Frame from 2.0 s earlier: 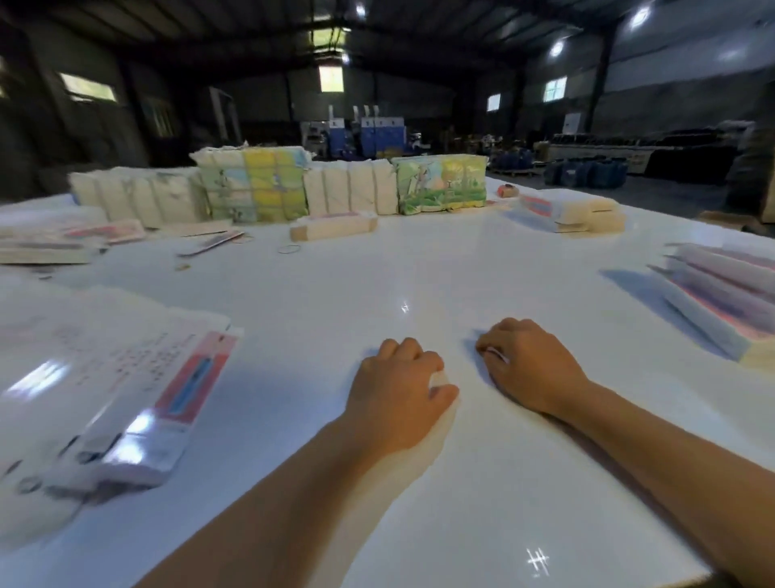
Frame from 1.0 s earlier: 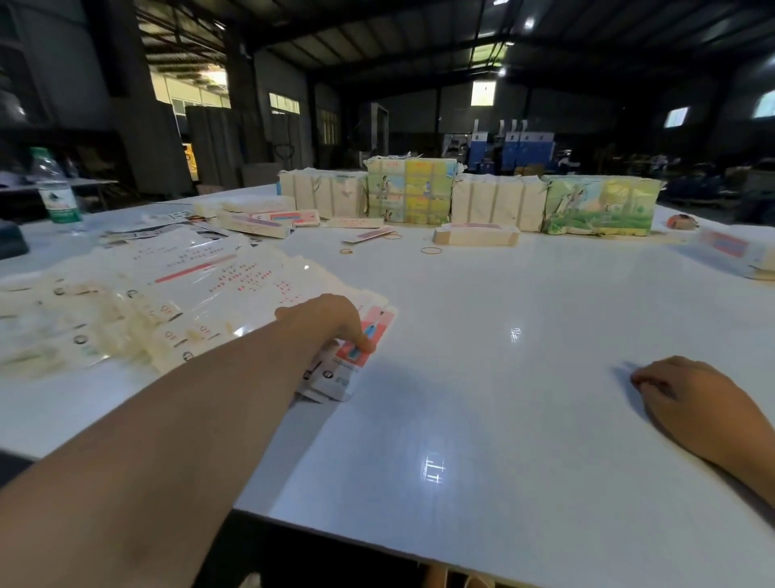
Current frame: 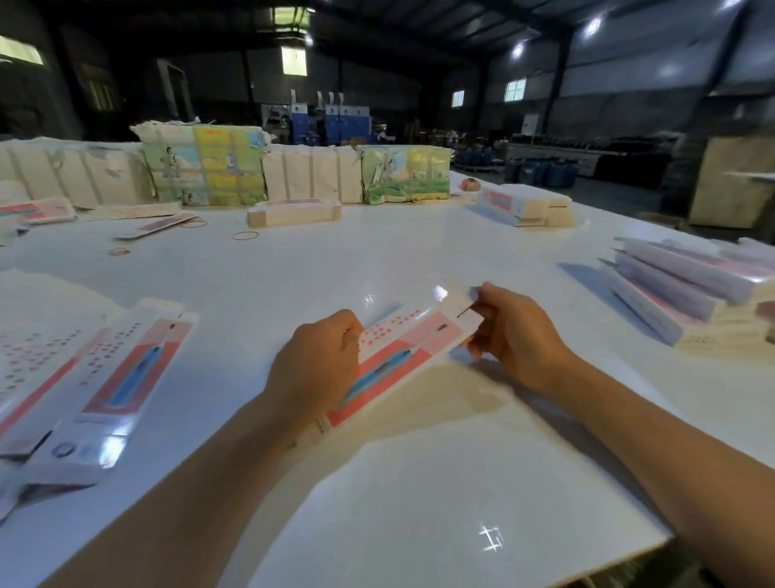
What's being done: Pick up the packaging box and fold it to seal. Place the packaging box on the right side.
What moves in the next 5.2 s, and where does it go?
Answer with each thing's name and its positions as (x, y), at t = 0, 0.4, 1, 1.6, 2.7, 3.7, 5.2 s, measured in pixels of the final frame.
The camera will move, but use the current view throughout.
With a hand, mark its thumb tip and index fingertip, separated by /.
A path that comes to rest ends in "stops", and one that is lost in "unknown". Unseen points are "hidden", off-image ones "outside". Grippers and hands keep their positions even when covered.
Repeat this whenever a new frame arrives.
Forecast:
white and pink toothbrush box: (378, 364) (389, 354) (374, 326) (388, 333) (407, 340) (406, 348) (394, 332)
left hand: (365, 328)/(353, 344) (430, 371)/(379, 322) (415, 342)/(359, 317) (426, 349)/(372, 319) (456, 356)/(398, 322) (441, 361)/(391, 314) (418, 338)/(366, 311)
right hand: (472, 292)/(459, 312) (461, 331)/(450, 342) (494, 286)/(485, 286) (451, 304)/(444, 311) (466, 292)/(478, 258) (474, 302)/(450, 302) (447, 311)/(430, 299)

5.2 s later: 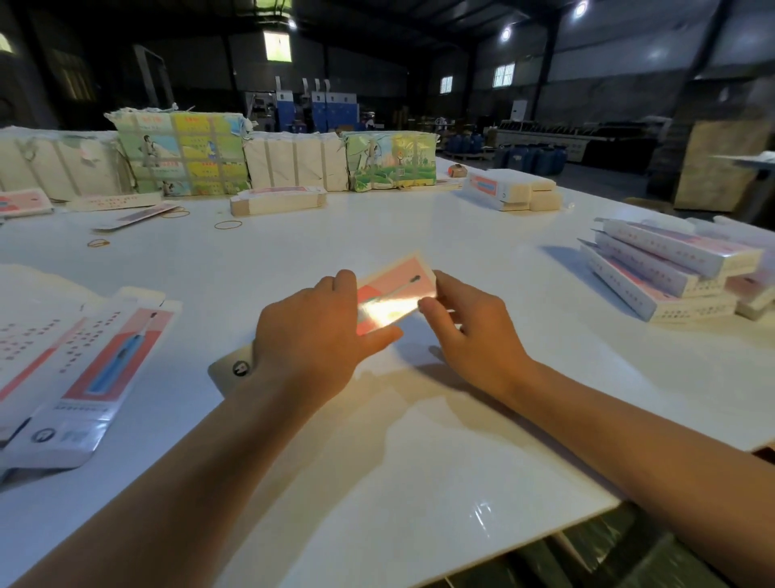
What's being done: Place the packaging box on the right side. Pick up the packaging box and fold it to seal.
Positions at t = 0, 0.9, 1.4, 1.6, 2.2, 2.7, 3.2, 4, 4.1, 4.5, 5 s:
white and pink toothbrush box: (364, 308) (724, 197) (680, 237) stops
white and pink toothbrush box: (101, 367) (101, 367) (101, 367) (101, 367) (101, 367) (123, 369) (325, 326) (382, 349) (384, 340) (388, 325) (359, 306)
left hand: (397, 319)/(346, 294) (387, 362)/(392, 339) (391, 359)/(390, 342) (394, 343)/(391, 334) (233, 299)/(209, 305) (146, 372)/(85, 351) (309, 287)/(313, 305) (402, 323)/(376, 318) (427, 359)/(385, 291) (421, 344)/(374, 309) (395, 314)/(343, 301)
right hand: (426, 291)/(409, 281) (741, 211)/(746, 199) (641, 165)/(634, 146) (458, 286)/(447, 287) (452, 323)/(445, 337) (464, 321)/(458, 330) (458, 317)/(459, 329) (446, 312)/(441, 331) (449, 308)/(438, 325) (447, 303)/(441, 327) (449, 281)/(436, 272)

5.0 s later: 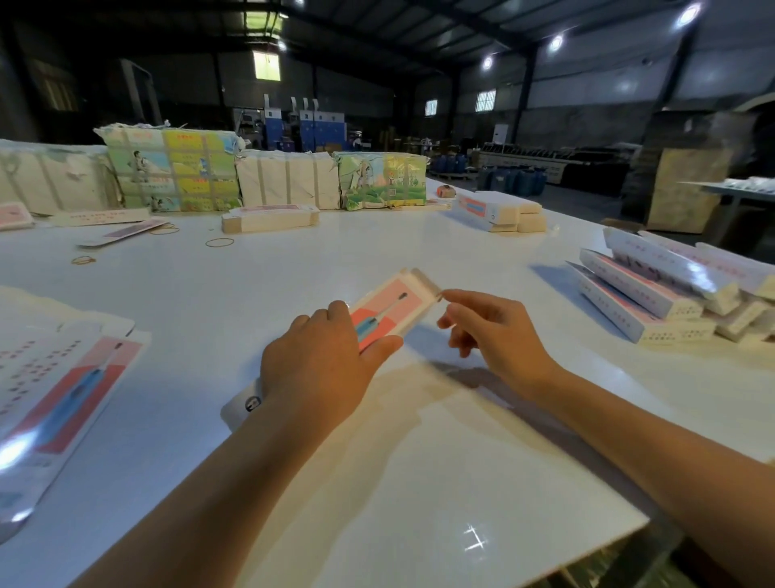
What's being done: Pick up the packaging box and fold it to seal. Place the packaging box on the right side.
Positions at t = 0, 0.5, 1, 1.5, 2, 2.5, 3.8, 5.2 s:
white and pink toothbrush box: (361, 330) (353, 327) (365, 351) (363, 348) (367, 342) (365, 343) (355, 332) (702, 204)
left hand: (399, 339)/(345, 325) (389, 334)/(336, 323) (403, 363)/(353, 337) (400, 362)/(350, 329) (407, 360)/(360, 328) (399, 356)/(351, 324) (388, 337)/(336, 320) (365, 381)/(374, 357)
right hand: (449, 305)/(437, 296) (410, 286)/(402, 301) (422, 308)/(410, 289) (418, 311)/(401, 318) (421, 296)/(414, 298) (425, 292)/(401, 315) (423, 301)/(417, 335) (720, 220)/(718, 213)

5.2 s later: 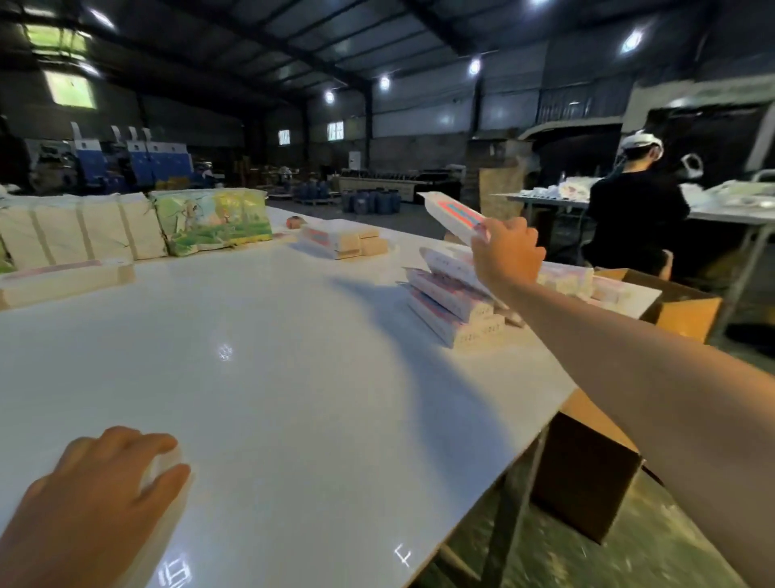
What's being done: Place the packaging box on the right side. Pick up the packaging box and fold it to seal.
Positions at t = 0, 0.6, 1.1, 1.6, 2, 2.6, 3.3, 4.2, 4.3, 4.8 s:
white and pink toothbrush box: (467, 224) (466, 271) stops
white and pink toothbrush box: outside outside outside outside outside (150, 463) (168, 442) (126, 421) (135, 421) (127, 420)
left hand: (174, 471)/(183, 438) (175, 450)/(178, 433) (158, 452)/(154, 433) outside outside (126, 418)/(124, 437) (207, 446)/(167, 402) (189, 410)/(123, 414) (191, 411)/(122, 416) (191, 411)/(118, 410)
right hand: (484, 236)/(484, 229) (312, 276)/(307, 271) (237, 407)/(241, 420) (248, 411)/(241, 436) (256, 404)/(261, 430) (248, 401)/(256, 404) (252, 398)/(237, 416) (282, 343)/(270, 347) (260, 360)/(237, 364) (237, 367)/(217, 356)

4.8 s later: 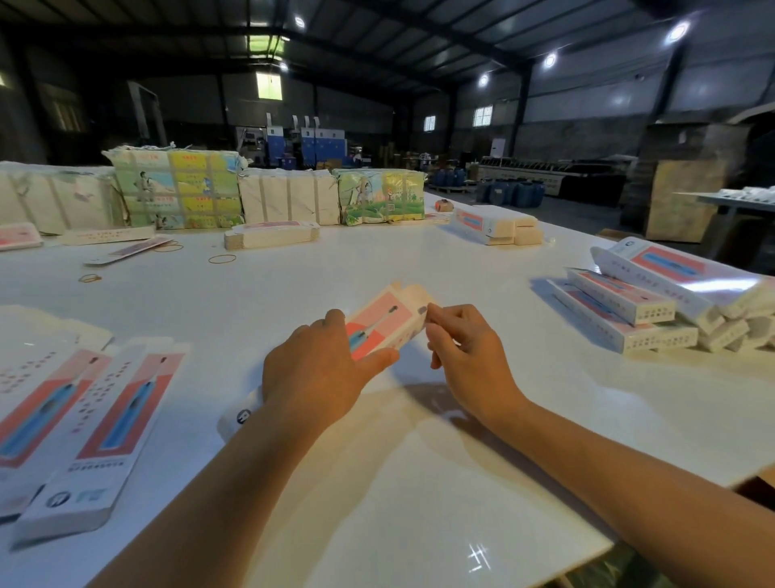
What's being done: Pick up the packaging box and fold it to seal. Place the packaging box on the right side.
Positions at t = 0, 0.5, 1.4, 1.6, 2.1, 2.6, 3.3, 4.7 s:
white and pink toothbrush box: (355, 339) (365, 346) (376, 345) (386, 351) (394, 358) (387, 357) (392, 356) (392, 352)
left hand: (394, 345)/(342, 331) (405, 354)/(354, 331) (414, 352)/(364, 325) (424, 358)/(375, 329) (423, 358)/(379, 335) (415, 359)/(373, 324) (416, 364)/(378, 320) (419, 363)/(379, 319)
right hand: (431, 319)/(414, 306) (425, 321)/(424, 287) (428, 309)/(434, 273) (435, 311)/(436, 288) (430, 320)/(421, 301) (440, 312)/(420, 305) (450, 317)/(419, 322) (418, 328)/(418, 295)

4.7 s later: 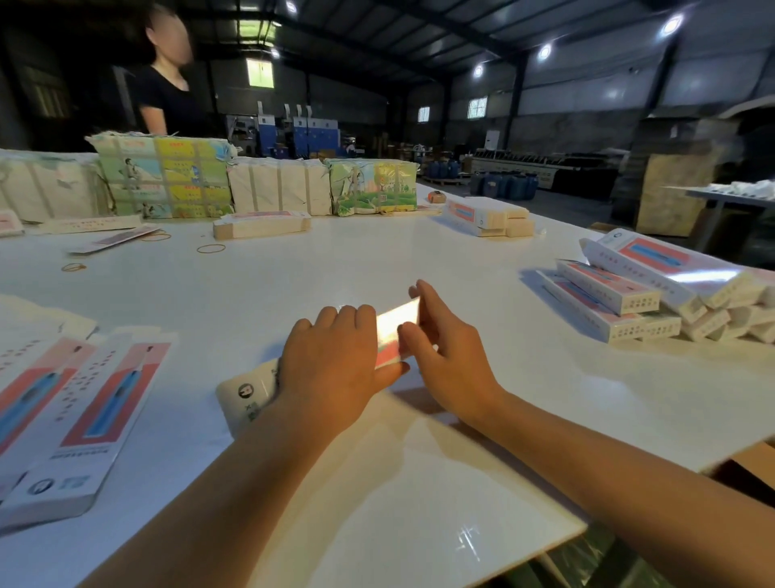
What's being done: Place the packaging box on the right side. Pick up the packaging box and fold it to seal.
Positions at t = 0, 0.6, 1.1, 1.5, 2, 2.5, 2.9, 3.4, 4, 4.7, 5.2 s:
white and pink toothbrush box: (380, 339) (365, 341) outside (720, 246) stops
white and pink toothbrush box: (101, 406) (101, 406) (101, 406) (101, 406) (101, 406) (101, 406) (104, 419) (330, 351) (359, 372) (370, 349) (363, 334)
left hand: (408, 351)/(369, 308) (388, 361)/(357, 315) (387, 385)/(396, 374) (393, 376)/(389, 371) (381, 365)/(381, 349) (174, 350)/(116, 359) (161, 396)/(102, 383) (329, 295)/(326, 303) (349, 326)/(343, 340) (409, 365)/(374, 318) (403, 349)/(348, 327)
right hand: (406, 316)/(407, 284) (401, 358)/(394, 305) outside (725, 200)/(725, 182) (408, 343)/(408, 357) (416, 352)/(415, 364) (416, 352)/(424, 369) (424, 347)/(426, 359) (441, 304)/(418, 328) (434, 341)/(426, 340) (444, 306)/(434, 310)

